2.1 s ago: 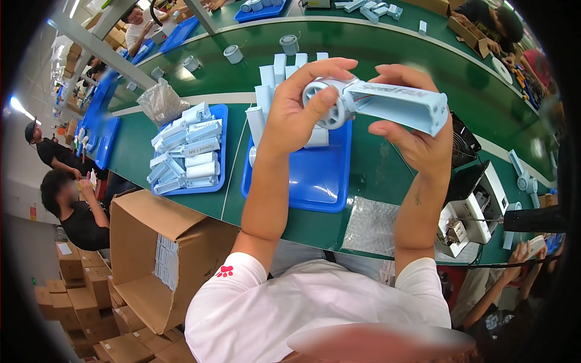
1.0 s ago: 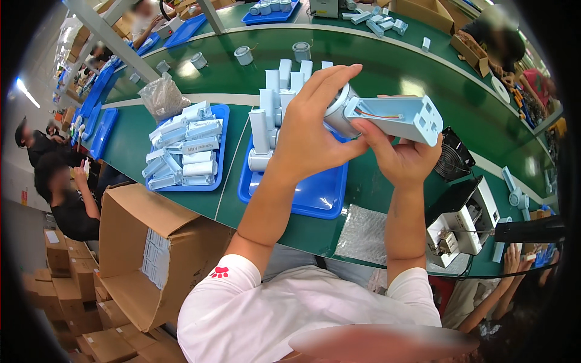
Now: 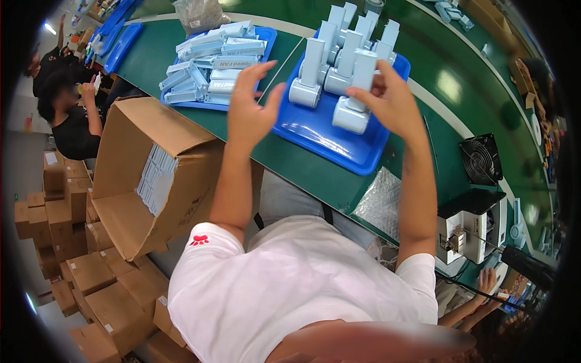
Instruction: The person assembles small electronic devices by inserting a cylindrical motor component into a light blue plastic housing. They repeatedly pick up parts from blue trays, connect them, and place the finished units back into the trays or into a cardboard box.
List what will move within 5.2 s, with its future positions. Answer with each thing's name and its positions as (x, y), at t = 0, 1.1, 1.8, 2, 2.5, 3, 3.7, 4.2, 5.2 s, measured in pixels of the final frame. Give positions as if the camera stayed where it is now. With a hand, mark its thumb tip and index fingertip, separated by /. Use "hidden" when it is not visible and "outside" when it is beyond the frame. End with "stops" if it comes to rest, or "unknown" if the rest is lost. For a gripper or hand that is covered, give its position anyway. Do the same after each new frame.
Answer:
light blue fan head with handle: (356, 95) (336, 104) stops
light blue cylindrical fan motor: (374, 5) (391, 20) (237, 122) (238, 133) (211, 32) (368, 20) (377, 36) (387, 48) (400, 51)
light blue plastic handle housing: hidden hidden hidden hidden (276, 3) (486, 111) (464, 119) (467, 106) (459, 93)
left hand: (281, 87)/(275, 64) (247, 112)/(245, 105) (239, 122)/(232, 104) (237, 132)/(233, 119) (196, 26)/(194, 17) (401, 42)/outside (408, 57)/outside (416, 81)/outside (413, 85)/(420, 20)
right hand: (348, 91)/(362, 71) (384, 14)/(381, 1) (220, 91)/(203, 79) (254, 52)/(245, 44) (275, 13)/(277, 0) (506, 148)/(521, 162) (459, 141)/(497, 183) (455, 110)/(499, 133) (457, 104)/(497, 109)

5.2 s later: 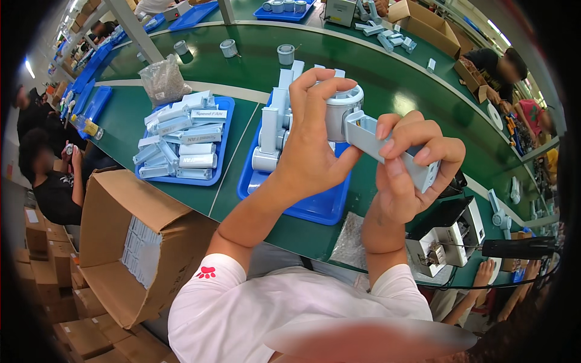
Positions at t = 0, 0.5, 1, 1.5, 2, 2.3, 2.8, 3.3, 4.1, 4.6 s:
light blue cylindrical fan motor: (342, 113) (345, 116) (345, 118) (350, 120) (314, 134) (302, 142) (312, 147) (326, 172) (321, 172) (321, 172)
light blue plastic handle housing: (390, 150) (394, 148) (390, 151) (398, 155) (345, 165) (332, 178) (331, 179) (336, 152) (329, 152) (329, 152)
light blue cylindrical fan motor: (286, 54) (286, 54) (286, 54) (286, 54) (286, 54) (286, 54) (286, 54) (286, 54) (312, 60) (343, 47)
light blue plastic handle housing: hidden hidden hidden hidden hidden hidden hidden hidden (197, 164) (186, 139)
left hand: (357, 141)/(354, 84) (359, 146)/(364, 98) (356, 142)/(365, 101) (365, 148)/(369, 105) (335, 153)/(321, 116) (328, 161)/(304, 126) (333, 175)/(304, 121) (313, 195)/(308, 172) (209, 178)/(205, 172) (191, 168)/(165, 165)
right hand: (391, 159)/(428, 153) (401, 152)/(438, 150) (397, 157)/(435, 154) (401, 161)/(440, 163) (348, 166)/(381, 161) (333, 180)/(357, 170) (330, 178)/(355, 170) (333, 157)/(325, 144) (322, 69)/(305, 52) (380, 59)/(342, 38)

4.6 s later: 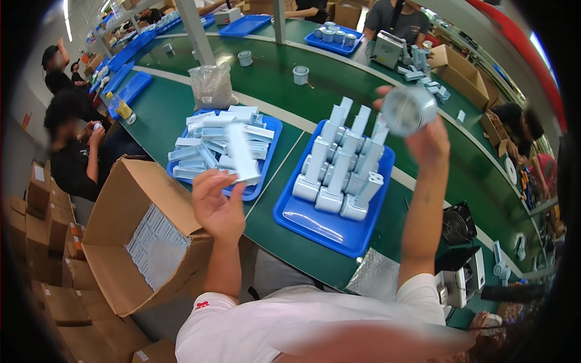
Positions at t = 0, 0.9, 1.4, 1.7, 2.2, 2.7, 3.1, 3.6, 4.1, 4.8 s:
light blue cylindrical fan motor: (408, 110) (385, 149) (389, 161) (391, 162) (397, 163) (386, 158) (387, 158) (386, 144) (377, 154) (294, 211)
light blue plastic handle housing: (241, 154) (450, 138) (463, 144) (464, 149) (470, 160) (445, 183) (442, 183) (436, 170) (427, 167) (305, 185)
left hand: (241, 184)/(218, 176) (399, 175)/(392, 121) (401, 189)/(402, 129) (403, 192)/(403, 132) (407, 196)/(406, 130) (369, 125)/(401, 134) (378, 128)/(402, 146) (379, 134)/(387, 109) (398, 164)/(403, 128) (254, 179)/(245, 165)
right hand: (431, 122)/(401, 94) (410, 174)/(447, 140) (473, 160)/(479, 132) (469, 159)/(484, 139) (463, 170)/(484, 144) (417, 188)/(452, 161) (409, 185)/(449, 162) (404, 172)/(436, 153) (398, 168)/(438, 149) (297, 202)/(308, 173)

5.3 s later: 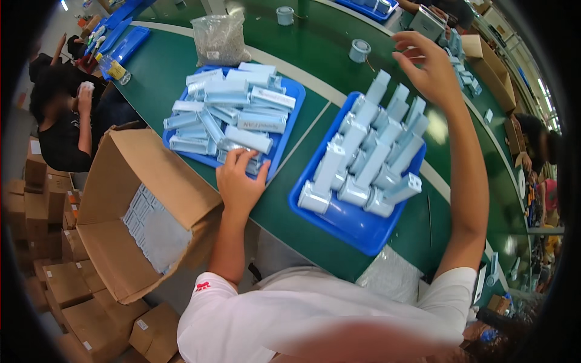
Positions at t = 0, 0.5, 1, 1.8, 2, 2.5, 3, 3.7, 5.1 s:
light blue cylindrical fan motor: (360, 51) (360, 54) (406, 202) (368, 221) (372, 222) (378, 240) (381, 237) (359, 228) (341, 216)
light blue plastic handle housing: hidden (234, 162) (342, 182) (448, 195) (478, 202) (460, 193) (446, 224) (423, 216) (374, 231)
left hand: (266, 164)/(254, 154) (250, 169)/(242, 166) (321, 230)/(321, 241) (371, 233)/(389, 207) (375, 237)/(380, 198) (386, 256)/(387, 221) (385, 256)/(387, 203) (351, 233)/(374, 205) (363, 231)/(363, 200)
right hand: (398, 55)/(396, 38) (362, 63)/(357, 41) (455, 222)/(382, 135) (437, 217)/(474, 172) (484, 223)/(510, 182) (468, 219)/(490, 166) (432, 258)/(483, 189) (399, 250)/(437, 201) (349, 249)/(381, 229)

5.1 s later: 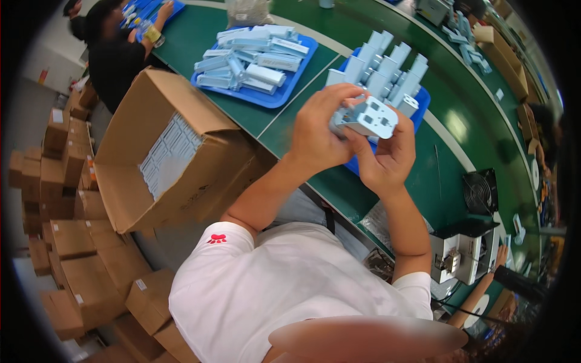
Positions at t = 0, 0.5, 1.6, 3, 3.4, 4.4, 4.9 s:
light blue cylindrical fan motor: (343, 122) (355, 139) (348, 140) stops
light blue plastic handle housing: (370, 118) (381, 125) (364, 114) stops
light blue cylindrical fan motor: (327, 3) (327, 3) (327, 3) (357, 215) (386, 189) (374, 183) (376, 185)
light blue plastic handle housing: hidden hidden (264, 79) (381, 178) (420, 178) (431, 221) (434, 204)
left hand: (364, 131)/(358, 92) (362, 156)/(355, 105) (280, 87)/(275, 83) (371, 187)/(383, 150) (394, 200)/(393, 171) (371, 204)/(383, 168) (373, 204)/(385, 171)
right hand: (347, 133)/(373, 103) (362, 142)/(380, 116) (368, 14)/(357, 0) (353, 236)/(368, 199) (383, 204)/(408, 185) (425, 218)/(427, 205) (449, 212)/(438, 191)

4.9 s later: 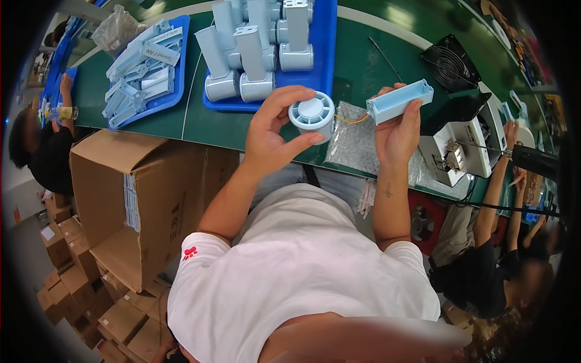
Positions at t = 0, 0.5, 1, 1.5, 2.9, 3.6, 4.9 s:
light blue cylindrical fan motor: (312, 115) (316, 110) (325, 113) (338, 122) (359, 136) (367, 134) (373, 140)
light blue plastic handle housing: (399, 102) (384, 111) (386, 115) (388, 124) (390, 139) (405, 136) (412, 145)
black electric screwdriver: (537, 162) (537, 162) (537, 162) (537, 162) (544, 227) (521, 174) (496, 151)
left hand: (320, 139)/(310, 95) (321, 125)/(308, 85) (329, 130)/(326, 89) (355, 139)/(351, 92) (377, 146)/(377, 128) (393, 150)/(390, 130) (395, 152)/(395, 134)
right hand: (423, 103)/(396, 85) (393, 112)/(388, 95) (369, 120)/(395, 102) (359, 128)/(395, 109) unknown

